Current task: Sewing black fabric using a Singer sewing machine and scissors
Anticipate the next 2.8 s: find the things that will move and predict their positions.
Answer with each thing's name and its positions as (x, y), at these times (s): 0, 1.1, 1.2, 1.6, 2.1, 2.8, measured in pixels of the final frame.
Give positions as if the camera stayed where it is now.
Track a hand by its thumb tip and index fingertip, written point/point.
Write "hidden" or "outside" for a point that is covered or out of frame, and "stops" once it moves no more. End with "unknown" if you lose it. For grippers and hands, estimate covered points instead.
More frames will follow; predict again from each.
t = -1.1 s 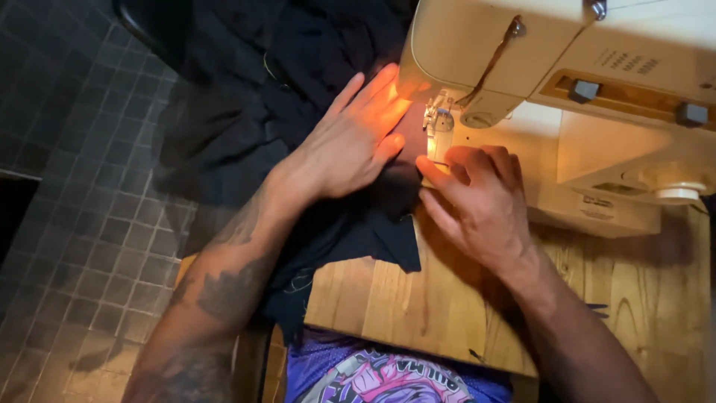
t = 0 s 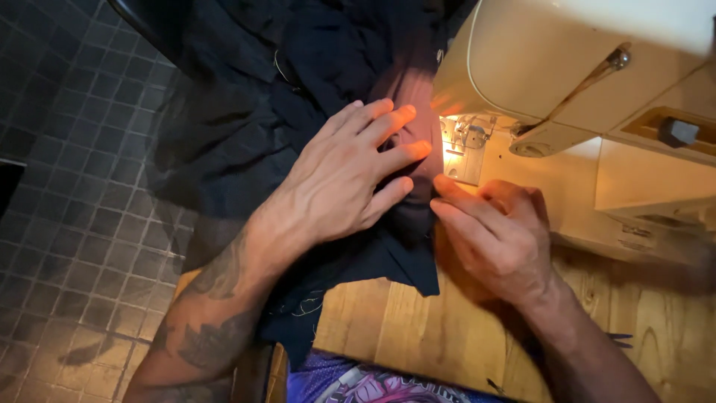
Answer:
black fabric: (311, 146) (309, 146) (309, 145) (307, 147) (304, 150) (289, 160)
left hand: (411, 182)/(423, 152) (408, 191)/(414, 169) (408, 192)/(414, 170) (406, 175)/(398, 179) (397, 194)/(382, 199) (362, 199)/(363, 200)
right hand: (451, 209)/(438, 202) (452, 215)/(430, 217) (453, 216)/(431, 218) (456, 220)/(432, 221) (456, 214)/(438, 210) (373, 218)/(381, 205)

